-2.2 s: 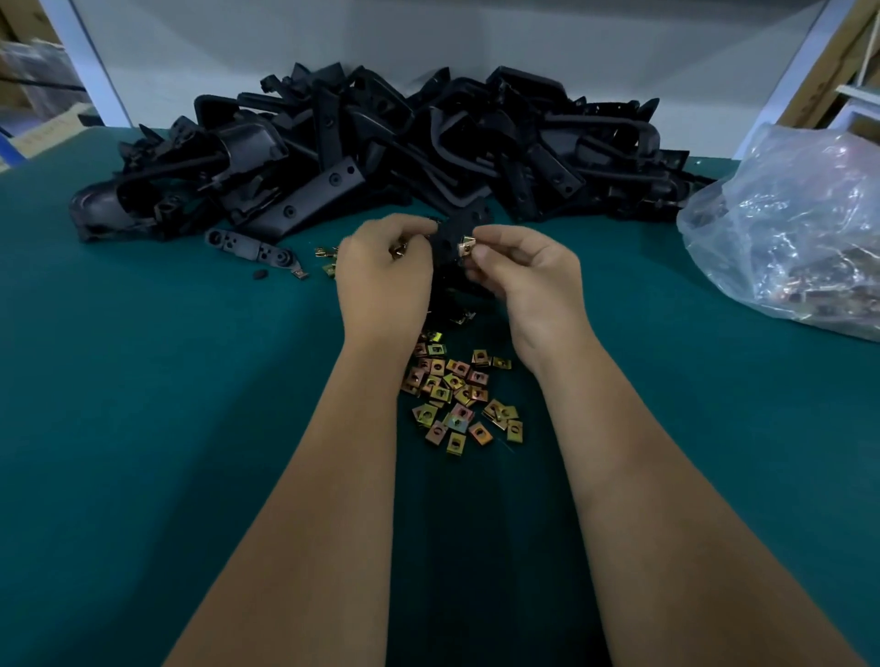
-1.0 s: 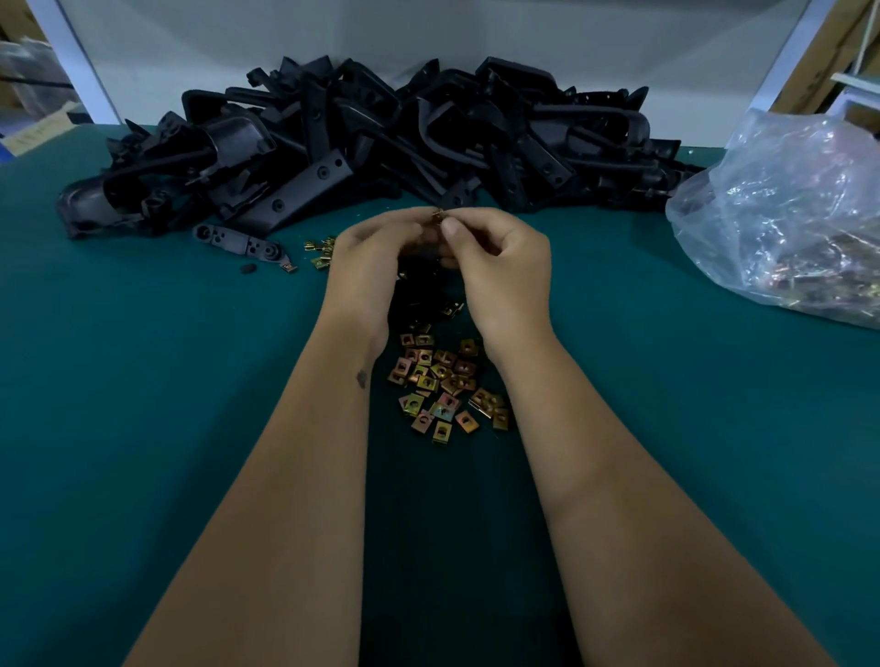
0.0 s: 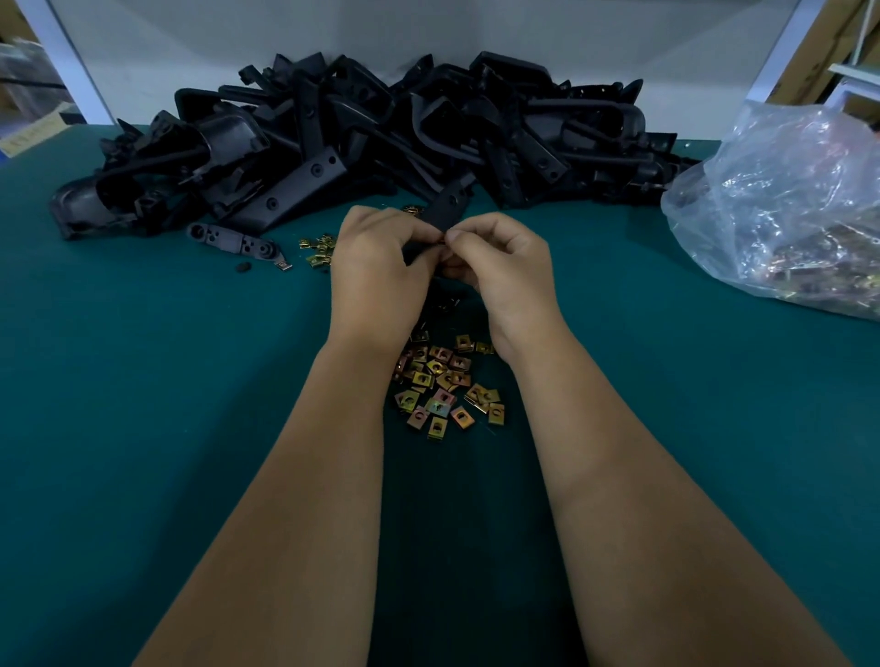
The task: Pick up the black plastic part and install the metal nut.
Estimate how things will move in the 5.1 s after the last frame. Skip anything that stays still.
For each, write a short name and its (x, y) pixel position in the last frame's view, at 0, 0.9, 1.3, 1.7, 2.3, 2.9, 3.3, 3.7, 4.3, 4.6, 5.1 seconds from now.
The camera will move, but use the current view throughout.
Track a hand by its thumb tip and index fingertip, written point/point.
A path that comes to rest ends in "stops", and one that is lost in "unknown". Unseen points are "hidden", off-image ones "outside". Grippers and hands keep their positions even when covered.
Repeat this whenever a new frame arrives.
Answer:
black angled plastic bracket: (435, 227) (435, 227) (435, 227) (435, 227) (435, 227) (435, 233) (418, 245) (379, 228) (366, 229) stops
brass clip nut: (444, 237) (439, 222) (438, 213) (433, 206) hidden hidden hidden (470, 232) (443, 225) stops
left hand: (432, 248)/(433, 235) (435, 229)/(435, 227) (436, 216)/(448, 242) (429, 216)/(438, 246) (451, 236)/(443, 254) (458, 245)/(427, 286) (411, 245)/(399, 217) (384, 233)/(389, 215) (414, 215)/(399, 215) (415, 223)/(400, 216) (421, 226)/(394, 218)
right hand: (446, 243)/(445, 240) (445, 236)/(438, 232) (443, 227)/(440, 225) (441, 221)/(434, 222) (452, 222)/(457, 264) (532, 235)/(525, 235) (499, 255)/(491, 250) (470, 239)/(472, 234) (445, 239)/(439, 219) (452, 233)/(449, 217) (450, 236)/(447, 224)

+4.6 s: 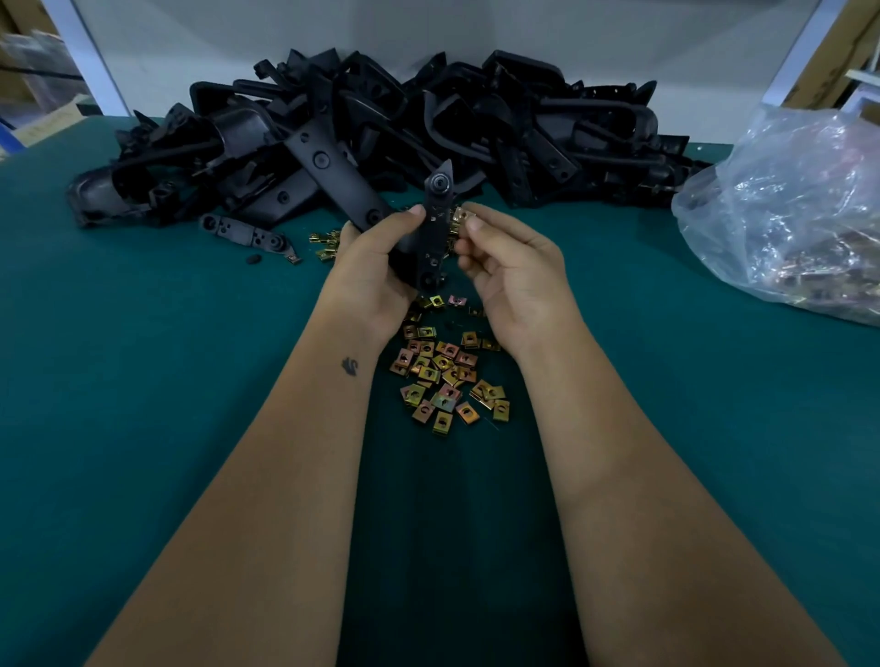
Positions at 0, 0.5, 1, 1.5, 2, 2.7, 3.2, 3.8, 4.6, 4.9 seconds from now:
black angled plastic bracket: (377, 220) (376, 220) (380, 215) (382, 207) (381, 212) (343, 212) (365, 214) (341, 218) (359, 218) (360, 217)
brass clip nut: (459, 217) (458, 223) (466, 222) (464, 217) (449, 218) (415, 202) (442, 221) (415, 203) (420, 184) (422, 181)
brass clip nut: hidden hidden hidden hidden hidden hidden hidden (441, 286) (459, 228) (457, 220)
left hand: (425, 220)/(410, 212) (430, 222)/(404, 215) (440, 225)/(412, 209) (439, 224)/(410, 204) (442, 228)/(409, 208) (401, 209)/(373, 199) (431, 223)/(392, 217) (399, 246)/(359, 231) (415, 228)/(411, 215) (413, 234)/(400, 200)
right hand: (462, 230)/(459, 214) (460, 233)/(457, 221) (460, 231)/(461, 218) (458, 223)/(462, 223) (444, 224)/(446, 228) (493, 222)/(474, 211) (460, 245)/(432, 232) (440, 292)/(438, 280) (465, 235)/(462, 218) (453, 245)/(459, 220)

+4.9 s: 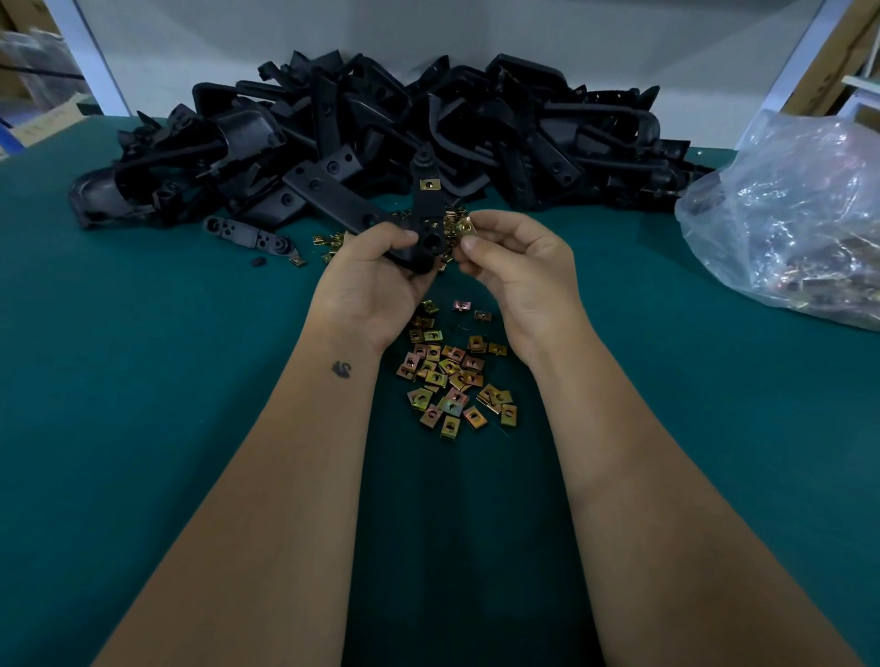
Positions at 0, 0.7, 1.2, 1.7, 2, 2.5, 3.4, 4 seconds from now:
black angled plastic bracket: (371, 221) (378, 214) (385, 208) (385, 194) (388, 197) (391, 197) (371, 209) (381, 210)
brass clip nut: (429, 184) (445, 192) (458, 192) (463, 186) (464, 192) (469, 199) (440, 176) (462, 190)
left hand: (420, 237)/(406, 204) (427, 248)/(400, 209) (442, 250)/(405, 195) (446, 231)/(423, 192) (450, 236)/(427, 209) (452, 238)/(431, 212) (431, 232)/(415, 207) (434, 242)/(427, 211)
right hand: (459, 249)/(465, 224) (462, 251)/(456, 230) (460, 245)/(467, 223) (460, 239)/(480, 213) (457, 242)/(480, 218) (457, 243)/(476, 224) (450, 225)/(455, 224) (451, 240)/(474, 269)

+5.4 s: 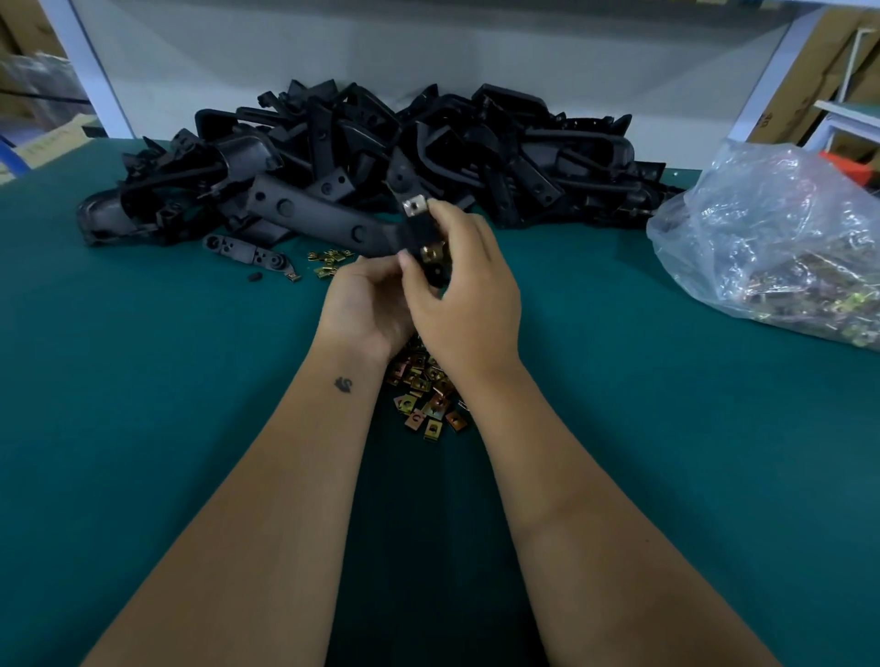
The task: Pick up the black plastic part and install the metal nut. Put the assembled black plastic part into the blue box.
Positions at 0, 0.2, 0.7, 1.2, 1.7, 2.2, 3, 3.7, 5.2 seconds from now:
black angled plastic bracket: (359, 234) (360, 243) (357, 234) (357, 234) (531, 261) outside outside hidden hidden
black angled plastic bracket: (272, 231) (272, 231) (272, 231) (272, 231) (272, 231) (272, 231) (272, 231) (272, 231) (330, 267)
brass clip nut: (415, 206) (398, 189) (403, 183) (415, 184) (640, 235) outside hidden hidden hidden
brass clip nut: (432, 253) (418, 231) (426, 224) (435, 224) (644, 291) outside hidden hidden hidden
left hand: (411, 260)/(423, 233) (409, 256)/(424, 242) (412, 250)/(432, 239) (416, 254)/(425, 243) (549, 268)/(538, 254) outside outside (547, 314)/(577, 287) (327, 266)/(298, 255)
right hand: (406, 252)/(431, 205) (406, 252)/(434, 225) (417, 243)/(434, 226) (422, 238)/(438, 221) (612, 283)/(619, 278) outside outside (585, 320)/(604, 258) (410, 306)/(419, 290)

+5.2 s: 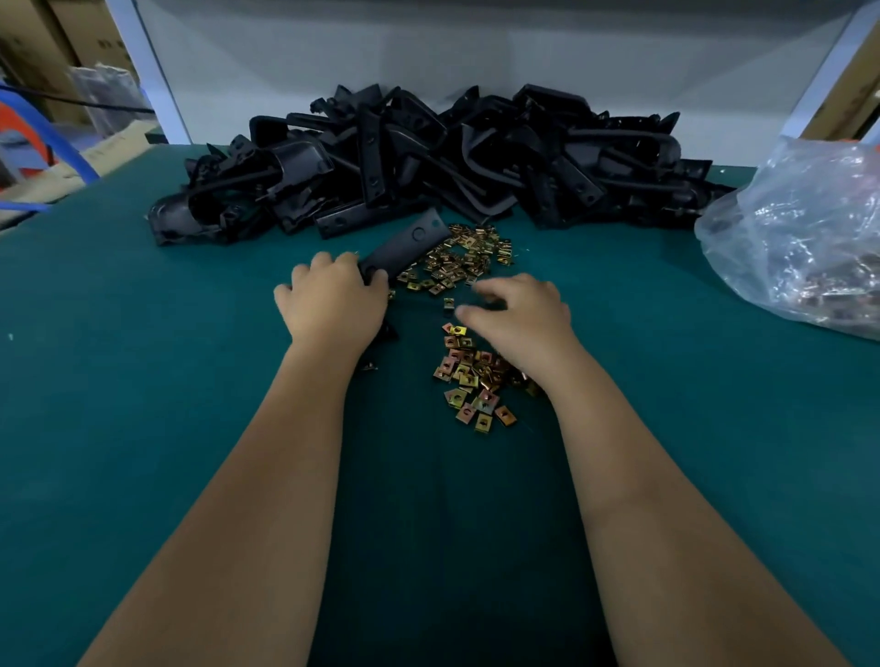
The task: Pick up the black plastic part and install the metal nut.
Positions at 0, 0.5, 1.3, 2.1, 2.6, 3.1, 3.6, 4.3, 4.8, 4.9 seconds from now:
black angled plastic bracket: (381, 265) (352, 231) (366, 261) (394, 249) (415, 252) (397, 255) (405, 249) (422, 251) (417, 257) (415, 257)
brass clip nut: hidden hidden (486, 297) (481, 261) (478, 263) (498, 253) (485, 258) (495, 254) (508, 258) (504, 257)
left hand: (377, 265)/(349, 254) (370, 235)/(355, 231) (395, 262)/(389, 258) (414, 274)/(444, 239) (469, 256)/(478, 266) (430, 246)/(441, 258) (430, 248)/(446, 257) (463, 255)/(477, 249) (471, 264)/(478, 256) (469, 265)/(478, 257)
right hand: (457, 304)/(464, 289) (448, 314)/(456, 317) (483, 299)/(479, 290) (491, 268)/(488, 261) (486, 270)/(484, 261) (505, 263)/(500, 256) (492, 267)/(485, 262) stops

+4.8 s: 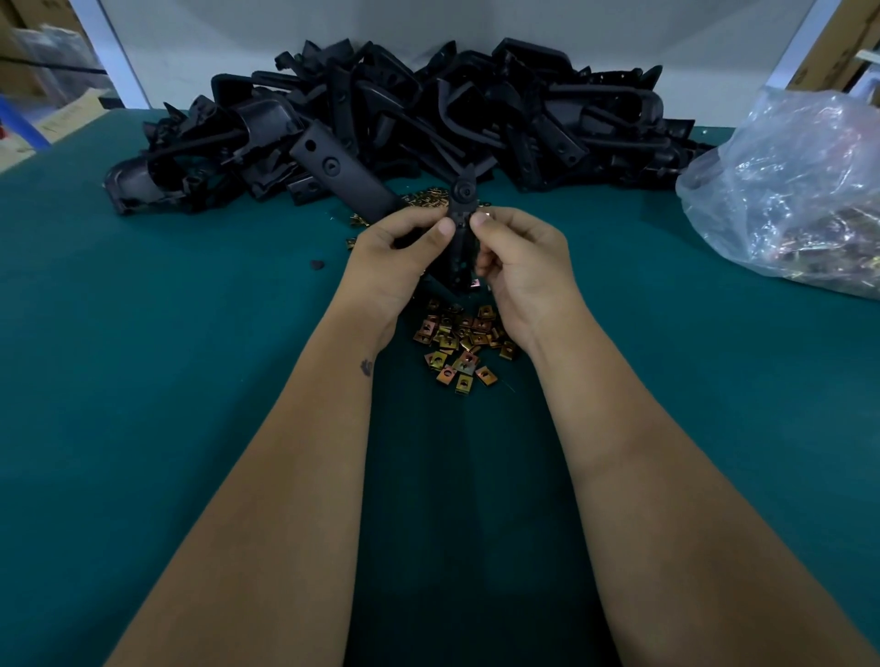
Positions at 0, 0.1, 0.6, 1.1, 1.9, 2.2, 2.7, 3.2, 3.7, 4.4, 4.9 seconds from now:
black angled plastic bracket: (388, 209) (385, 209) (382, 210) (388, 207) (387, 209) (380, 211) (352, 228) (372, 227) (382, 228) (368, 230) (369, 222)
brass clip nut: (487, 216) (483, 215) hidden hidden (465, 213) (464, 211) (407, 179) (425, 177) (436, 183) (387, 181) (421, 183)
brass clip nut: (476, 283) (476, 283) (476, 283) (476, 283) (476, 283) (476, 283) (467, 283) (466, 231) (466, 233) (447, 220) (452, 213)
left hand: (449, 224)/(456, 215) (447, 225)/(456, 216) (446, 225)/(453, 220) (446, 215)/(458, 212) (442, 229)/(454, 217) (434, 248)/(446, 209) (398, 252)/(391, 196) (419, 252)/(415, 201) (418, 234)/(426, 206) (406, 243)/(401, 196) (421, 238)/(421, 202)
right hand: (469, 222)/(466, 222) (468, 220)/(465, 219) (470, 219)/(462, 216) (465, 210)/(452, 209) (470, 217)/(470, 217) (511, 214)/(493, 217) (465, 284)/(456, 275) (470, 242)/(466, 219) (458, 237)/(453, 211) (444, 239)/(445, 212) (453, 226)/(454, 212)

